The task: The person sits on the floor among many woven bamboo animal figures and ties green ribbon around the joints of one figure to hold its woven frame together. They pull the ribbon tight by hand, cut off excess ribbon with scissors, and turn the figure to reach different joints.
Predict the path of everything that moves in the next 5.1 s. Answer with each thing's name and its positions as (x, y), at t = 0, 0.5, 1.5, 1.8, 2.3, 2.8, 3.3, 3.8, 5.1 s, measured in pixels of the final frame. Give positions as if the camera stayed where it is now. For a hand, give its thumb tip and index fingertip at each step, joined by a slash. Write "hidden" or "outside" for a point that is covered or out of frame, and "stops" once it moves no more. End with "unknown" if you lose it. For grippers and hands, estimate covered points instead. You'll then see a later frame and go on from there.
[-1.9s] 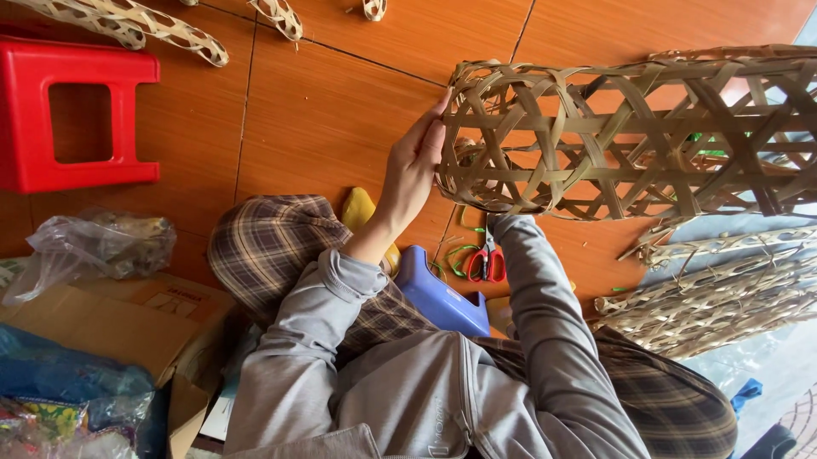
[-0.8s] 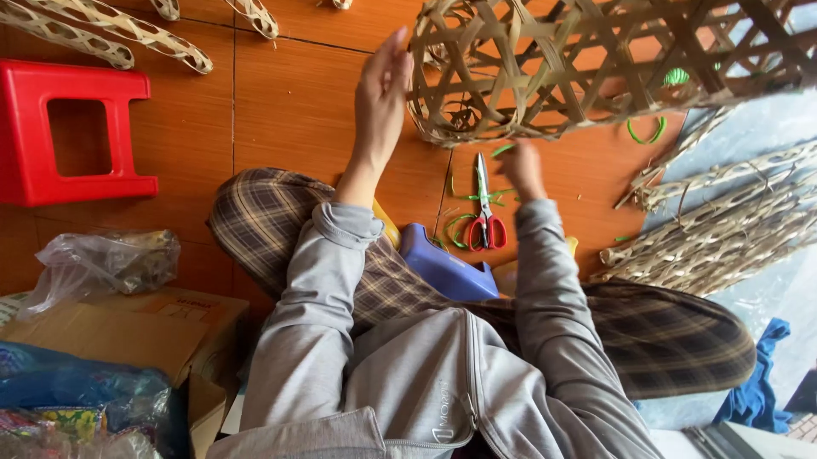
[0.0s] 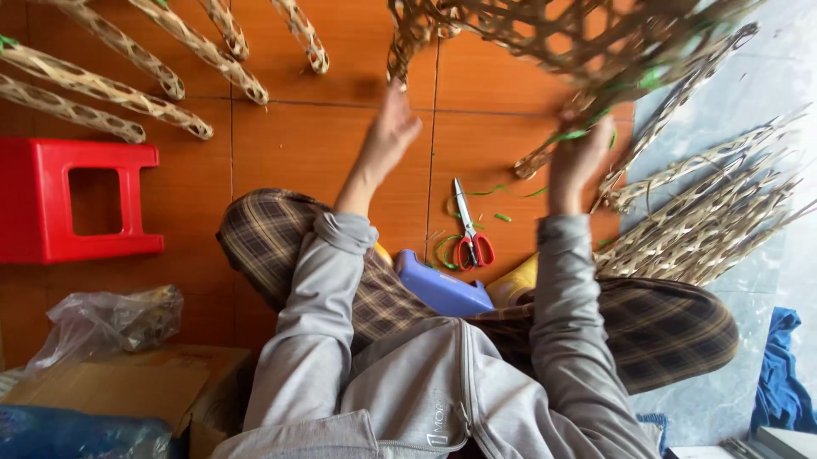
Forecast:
woven bamboo animal figure: (562, 32) outside outside outside (546, 19) (532, 29) (436, 19) stops
red-handled scissors: (468, 232) (468, 232) (468, 232) (468, 232) (468, 232) (468, 232) (468, 232) (468, 232) (499, 241)
piece of green ribbon: (571, 134) (514, 152) (511, 154) (514, 154) (517, 156) (519, 149) (495, 167) (466, 184) (466, 180)
left hand: (418, 118)/(387, 78) (450, 131)/(443, 105) (451, 125)/(445, 89) (449, 127)/(442, 78) (448, 111)/(441, 88) (462, 125)/(459, 112) (493, 133)/(493, 116) (478, 142)/(485, 144) (478, 148)/(480, 147)
right hand: (567, 113)/(585, 108) (501, 149)/(508, 139) (502, 140)/(521, 119) (499, 147)/(518, 122) (501, 145)/(519, 126) (520, 136)/(540, 111) (495, 152)/(482, 185) (479, 179)/(464, 185) (492, 266)/(514, 239)

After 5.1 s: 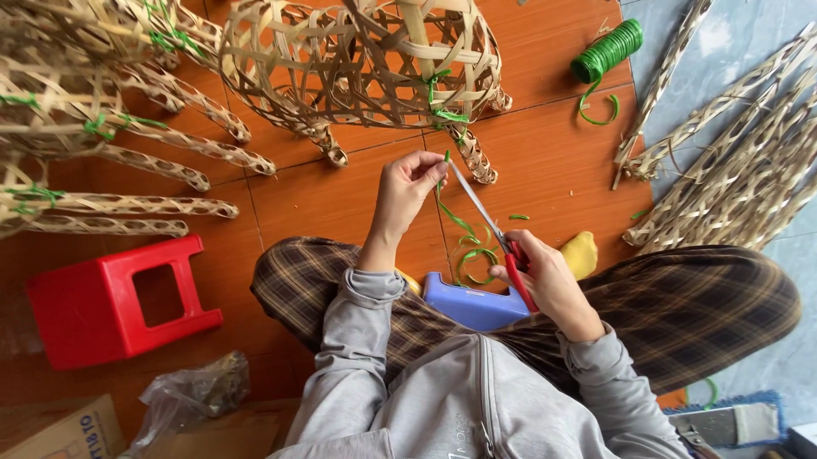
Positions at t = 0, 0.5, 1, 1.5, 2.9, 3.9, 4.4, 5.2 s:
woven bamboo animal figure: (364, 64) (364, 64) (364, 64) (367, 68) (366, 67) (406, 72) stops
red-handled scissors: (503, 244) (502, 237) (500, 240) (503, 230) (525, 225) (486, 236) (522, 231) (546, 220)
piece of green ribbon: (443, 198) (447, 206) (445, 207) (457, 177) (469, 181) (500, 154) (499, 167) (508, 161)
left hand: (444, 165)/(448, 164) (438, 167)/(442, 169) (438, 166)/(441, 169) (441, 139)/(428, 117) (451, 135)/(450, 137) (495, 124)/(489, 119) (485, 125)/(479, 123) (492, 122)/(495, 122)
right hand: (490, 272)/(508, 241) (490, 266)/(507, 234) (487, 262)/(502, 236) (490, 250)/(501, 230) (522, 240)/(514, 237) (475, 241)/(479, 231) (502, 245)/(521, 230) (528, 233)/(550, 214)

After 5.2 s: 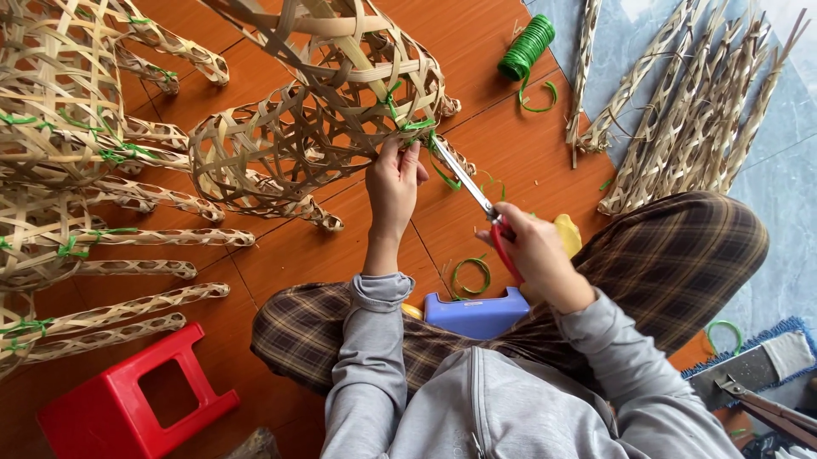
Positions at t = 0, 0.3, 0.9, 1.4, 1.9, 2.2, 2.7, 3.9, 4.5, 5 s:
woven bamboo animal figure: (322, 125) (320, 125) (311, 129) (305, 130) (295, 132) (292, 131) (277, 141) (294, 136) (292, 137) (287, 137)
red-handled scissors: (493, 217) (512, 199) (485, 207) (473, 218) (476, 210) (470, 207) (453, 230) (441, 215) (436, 223) (453, 236)
piece of green ribbon: (443, 173) (441, 164) (412, 146) (432, 177) (426, 181) (418, 184) (403, 199) (410, 170) (399, 160) (413, 197)
left hand: (417, 144)/(421, 142) (414, 145)/(419, 147) (402, 146)/(400, 153) (396, 148)/(393, 164) (383, 154)/(384, 160) (379, 153)/(376, 163) (358, 175)/(358, 181) (390, 156)/(390, 165) (394, 161)/(391, 162) (384, 159)/(386, 164)
right hand: (481, 233)/(497, 210) (514, 212)/(517, 191) (476, 228)/(486, 206) (469, 234)/(472, 224) (468, 231)/(473, 212) (460, 226)/(472, 203) (445, 251)/(453, 222) (428, 232)/(443, 217) (425, 239)/(440, 219) (442, 254)/(454, 232)

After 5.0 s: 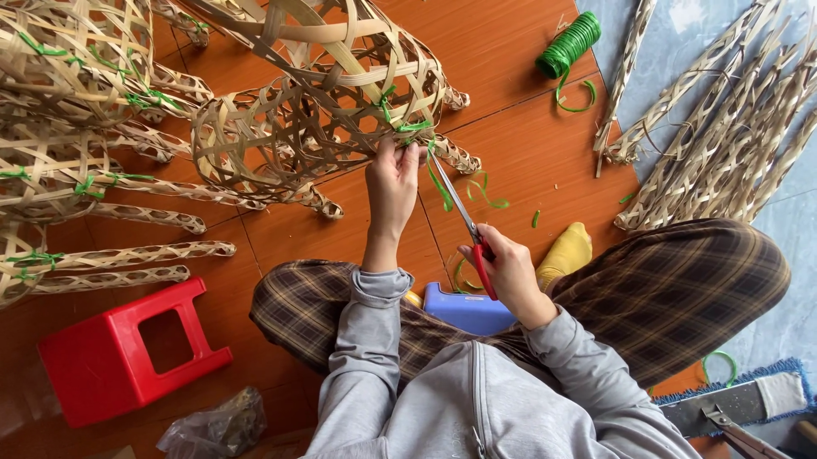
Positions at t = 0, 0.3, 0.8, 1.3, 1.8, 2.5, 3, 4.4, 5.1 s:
woven bamboo animal figure: (319, 108) (322, 111) (322, 113) (323, 115) (318, 115) (320, 115) (321, 113) (318, 125) (316, 124)
red-handled scissors: (474, 233) (471, 231) (483, 227) (483, 224) (480, 221) (457, 225) (456, 225) (476, 206) (465, 208)
piece of green ribbon: (439, 187) (437, 184) (442, 181) (439, 177) (435, 173) (428, 173) (427, 173) (428, 180) (436, 181)
right hand: (460, 249)/(475, 229) (459, 248)/(474, 228) (473, 248)/(483, 227) (469, 243)/(483, 223) (467, 238)/(477, 222) (442, 240)/(458, 225) (443, 239)/(456, 222) (460, 217)/(479, 215) (449, 224)/(469, 209)

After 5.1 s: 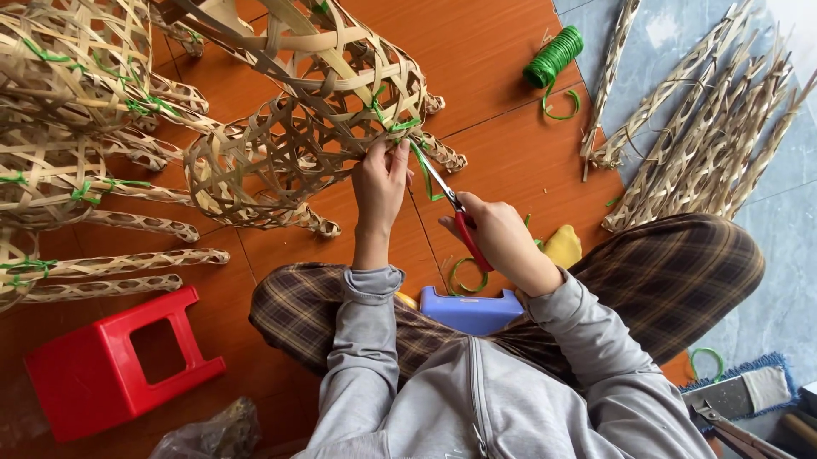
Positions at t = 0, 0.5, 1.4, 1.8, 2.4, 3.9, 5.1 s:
woven bamboo animal figure: (309, 128) (309, 125) (304, 121) (295, 102) (369, 63) (377, 70) (380, 70)
red-handled scissors: (456, 205) (447, 212) (447, 229) (486, 210) (508, 196) stops
piece of green ribbon: (426, 181) (421, 180) (413, 188) (392, 195) (405, 168) (409, 181) (422, 169)
left hand: (407, 143)/(405, 152) (412, 149)/(409, 151) (392, 145)/(392, 148) (364, 158)/(365, 152) (397, 162)/(397, 155) (404, 159)/(400, 157) (415, 164)/(423, 143)
right hand: (440, 222)/(459, 208) (435, 225)/(455, 212) (434, 244)/(452, 225) (479, 218)/(490, 216) (427, 180)/(419, 154) (424, 166)/(421, 174) (437, 163)/(424, 145)

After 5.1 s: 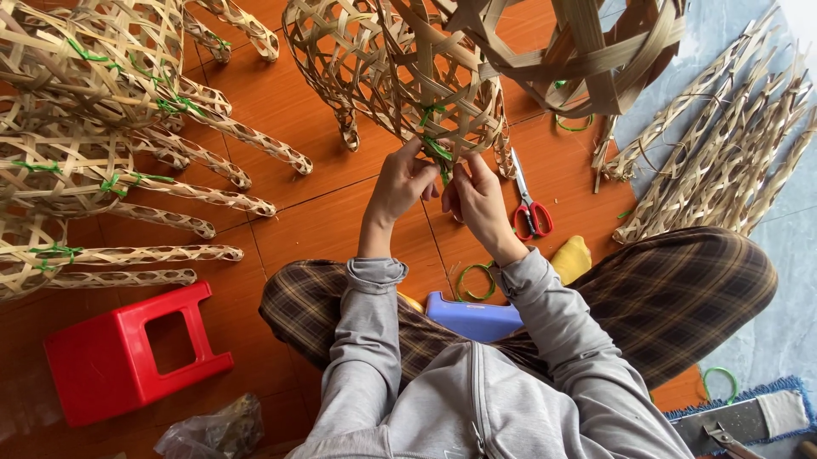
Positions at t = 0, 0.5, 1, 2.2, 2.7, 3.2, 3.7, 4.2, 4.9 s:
woven bamboo animal figure: (408, 70) (407, 68) (406, 70) (414, 71) (415, 73) (415, 72) (411, 73) (356, 120) (298, 109)
piece of green ribbon: (443, 168) (446, 171) (445, 169) (449, 163) (448, 162) (448, 153) (443, 163) (406, 181) (359, 205)
left hand: (437, 163)/(445, 143) (440, 162)/(436, 121) (439, 163)/(445, 150) (444, 160)/(445, 142) (444, 159)/(446, 144) (446, 158)/(449, 136) (440, 159)/(440, 143) (379, 185)/(376, 167) (322, 167)/(322, 158)
right hand: (458, 164)/(446, 145) (457, 166)/(452, 155) (454, 165)/(445, 154) (458, 160)/(457, 144) (457, 160)/(452, 153) (455, 157)/(451, 148) (448, 171)/(442, 152) (434, 188)/(429, 181) (522, 229)/(536, 210)

